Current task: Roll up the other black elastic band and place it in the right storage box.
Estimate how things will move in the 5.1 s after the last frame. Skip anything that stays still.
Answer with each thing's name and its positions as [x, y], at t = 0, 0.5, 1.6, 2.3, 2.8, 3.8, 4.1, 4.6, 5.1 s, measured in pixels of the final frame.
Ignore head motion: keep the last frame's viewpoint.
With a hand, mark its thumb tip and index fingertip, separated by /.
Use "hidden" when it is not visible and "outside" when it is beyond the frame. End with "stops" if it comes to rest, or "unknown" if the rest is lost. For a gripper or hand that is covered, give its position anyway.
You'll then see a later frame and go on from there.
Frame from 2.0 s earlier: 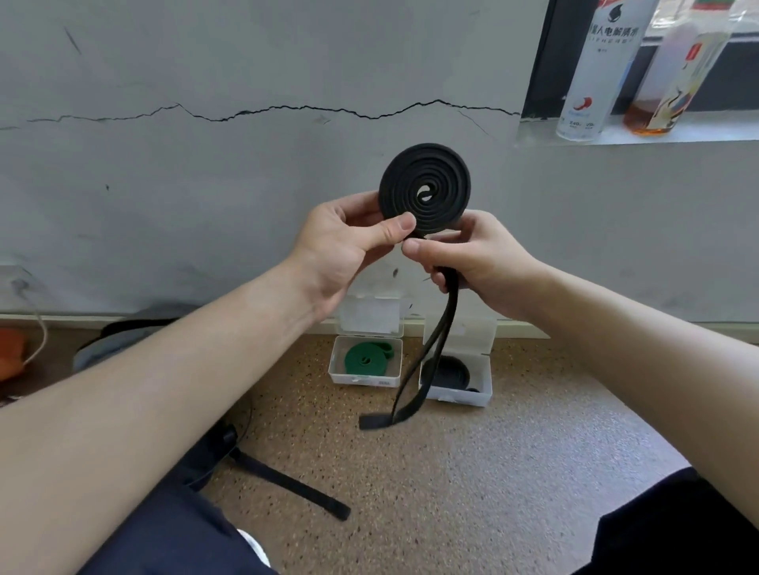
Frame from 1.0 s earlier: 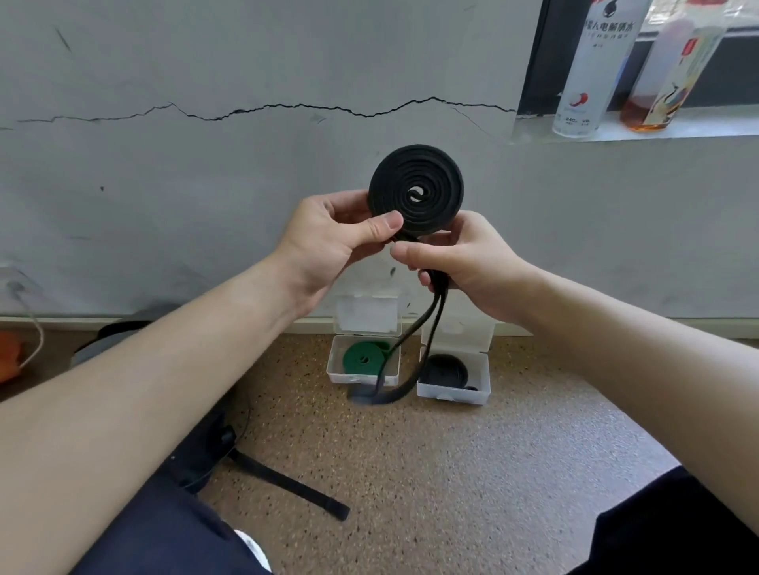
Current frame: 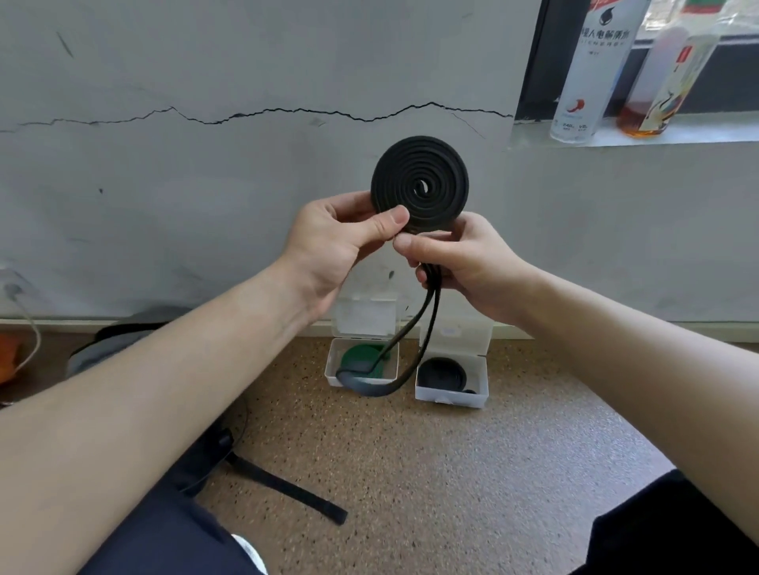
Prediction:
black elastic band: [420, 185] [411, 209] [411, 206] [393, 210] [395, 232] [404, 233] [403, 215] [394, 206] [413, 195]
left hand: [403, 218]/[403, 203] [390, 231]/[392, 210] [395, 228]/[398, 202] [377, 236]/[378, 200] [374, 254]/[384, 220] [384, 254]/[392, 234] [389, 235]/[387, 217] [383, 233]/[383, 202] [401, 224]/[399, 214]
right hand: [396, 247]/[404, 244] [399, 265]/[406, 258] [395, 261]/[404, 256] [397, 265]/[405, 271] [388, 284]/[395, 279] [401, 288]/[415, 285] [390, 268]/[403, 265] [397, 264]/[402, 268] [386, 244]/[399, 250]

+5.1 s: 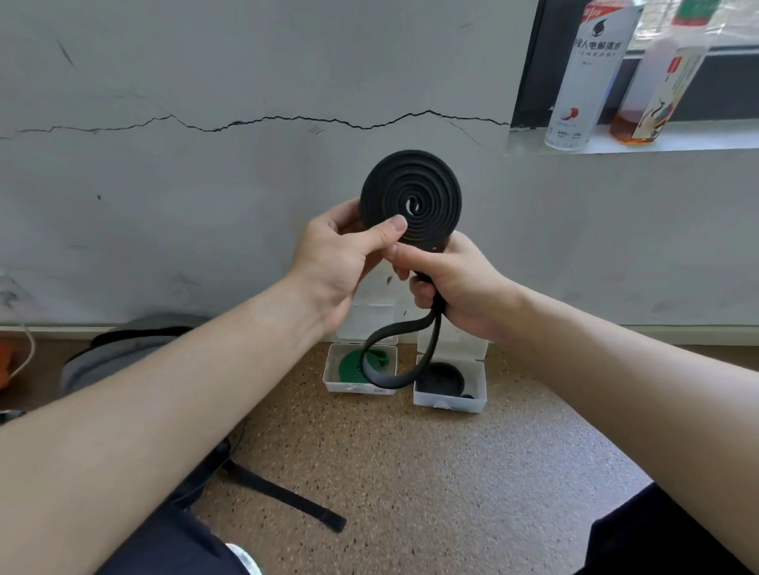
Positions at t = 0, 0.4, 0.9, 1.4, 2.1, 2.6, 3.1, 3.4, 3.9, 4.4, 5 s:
black elastic band: [412, 202] [407, 215] [410, 192] [407, 207] [406, 190] [407, 225] [391, 204] [404, 205] [404, 238] [416, 200] [413, 215]
left hand: [400, 230]/[398, 221] [395, 236]/[392, 216] [400, 225]/[397, 215] [400, 235]/[398, 220] [398, 233]/[397, 215] [392, 257]/[393, 234] [392, 243]/[384, 215] [398, 246]/[392, 213] [388, 273]/[394, 233] [400, 234]/[397, 217] [394, 240]/[394, 221]
right hand: [385, 250]/[398, 256] [393, 273]/[403, 270] [385, 250]/[397, 254] [389, 272]/[403, 268] [383, 249]/[394, 253] [393, 285]/[404, 280] [379, 256]/[393, 264] [387, 267]/[396, 267] [395, 293]/[414, 289] [391, 255]/[400, 263] [393, 275]/[407, 274]

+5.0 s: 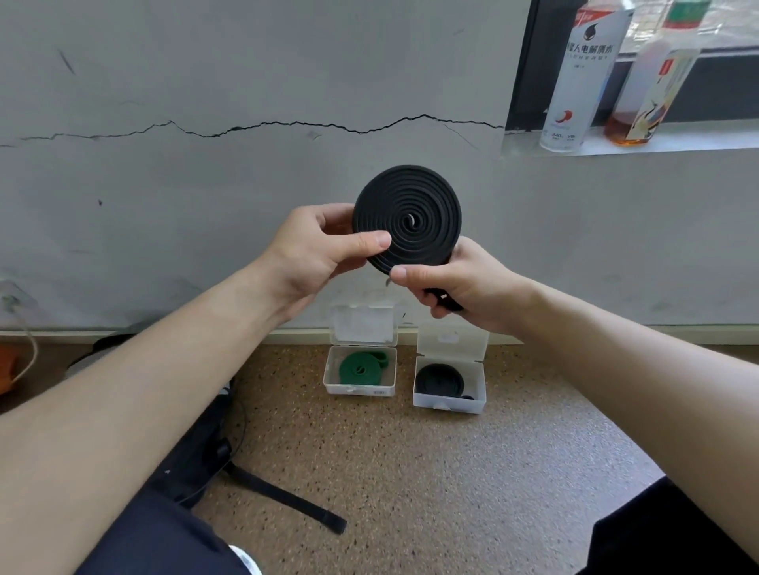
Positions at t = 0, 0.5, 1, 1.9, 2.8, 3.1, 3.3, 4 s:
black elastic band: [408, 218] [399, 200] [404, 222] [437, 306] [466, 345] [460, 357] [450, 361] [444, 377]
left hand: [389, 243]/[390, 224] [386, 232]/[385, 216] [387, 251]/[388, 229] [409, 313]/[417, 293] [412, 373]/[407, 362] [422, 399]/[410, 381] [428, 383]/[413, 370] [441, 404]/[427, 362]
right hand: [388, 277]/[403, 276] [389, 266]/[391, 266] [427, 276]/[419, 268] [435, 313]/[429, 315] [443, 324]/[464, 342] [447, 339]/[462, 358] [439, 341]/[453, 362] [435, 345]/[443, 377]

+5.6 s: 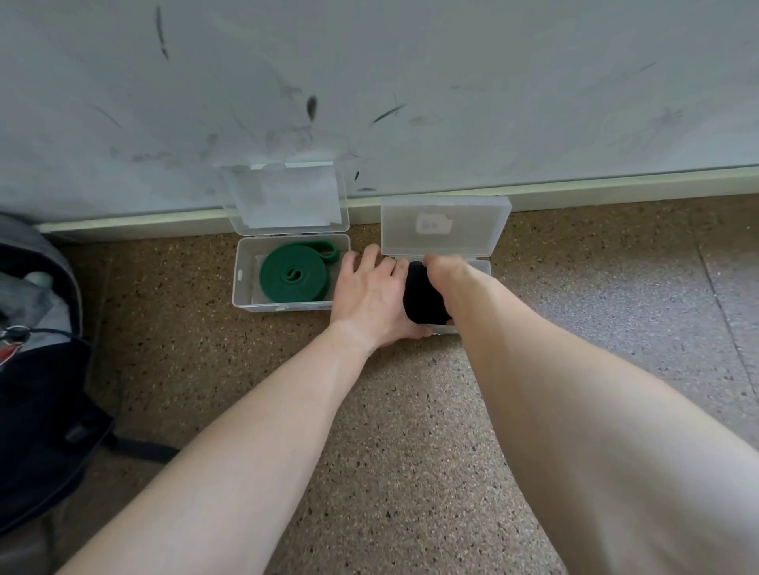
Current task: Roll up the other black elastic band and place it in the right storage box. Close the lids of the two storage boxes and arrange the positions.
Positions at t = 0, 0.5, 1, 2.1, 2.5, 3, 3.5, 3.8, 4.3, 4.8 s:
clear plastic box labeled 黑色 (black): [441, 290] [439, 289] [442, 288] [448, 300] [445, 306] [447, 302] stops
left hand: [436, 330]/[400, 267] [439, 333]/[399, 272] [437, 335]/[397, 270] [376, 198]/[394, 207] [402, 297]/[405, 301] [431, 345]/[415, 307] [426, 335]/[416, 300] [426, 333]/[412, 304] [423, 336]/[426, 289] [415, 332]/[425, 277]

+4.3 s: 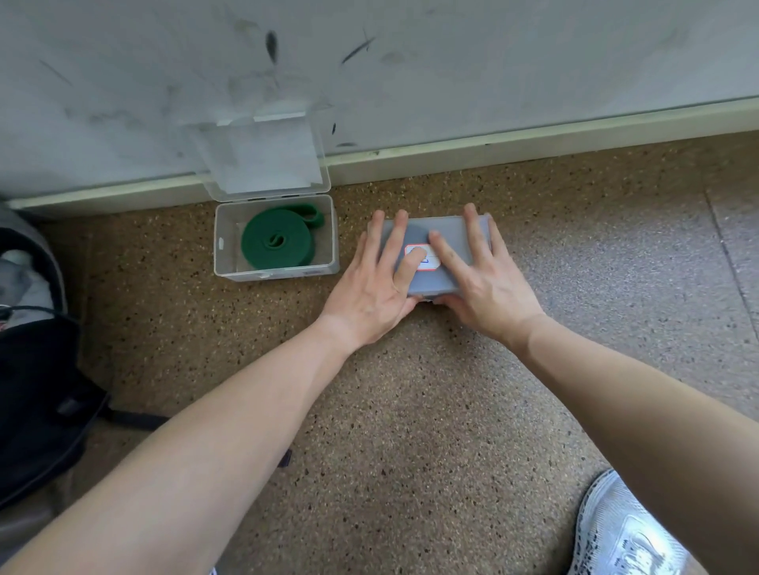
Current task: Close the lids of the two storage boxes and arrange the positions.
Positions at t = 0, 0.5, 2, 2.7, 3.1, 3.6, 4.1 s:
left hand: [412, 297]/[413, 247] [404, 294]/[411, 235] [381, 296]/[369, 249] [373, 300]/[374, 261] [372, 288]/[374, 259] stops
right hand: [437, 292]/[440, 233] [442, 291]/[443, 232] [478, 295]/[481, 246] [480, 295]/[489, 249] [460, 293]/[490, 244] [434, 294]/[487, 243] [440, 285]/[493, 236]

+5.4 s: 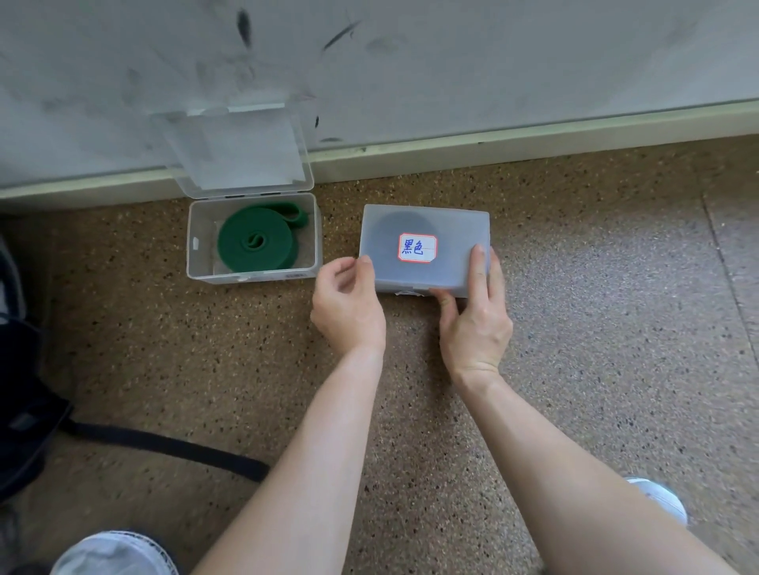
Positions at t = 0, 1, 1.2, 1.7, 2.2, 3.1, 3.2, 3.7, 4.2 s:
clear plastic box labeled 黑色 (black): [425, 250] [424, 251] [425, 252] [423, 229] [405, 193] stops
clear plastic box labeled 绿色 (green): [254, 229] [254, 229] [254, 229] [254, 229] [254, 229] [258, 235] [262, 236] [267, 234] [271, 233]
left hand: [360, 257]/[355, 263] [363, 257]/[349, 264] [366, 255]/[351, 257] [369, 258]/[364, 253] [309, 222]/[309, 221] [146, 195]/[184, 201] [190, 224]/[182, 206] [233, 277]/[208, 224] [216, 253]/[179, 230]
right hand: [437, 290]/[476, 251] [424, 297]/[478, 251] [451, 283]/[486, 246] [458, 250]/[444, 262] [409, 233]/[393, 248] [296, 241]/[287, 202] [296, 265]/[293, 218] [274, 266]/[261, 190] [283, 268]/[270, 200]

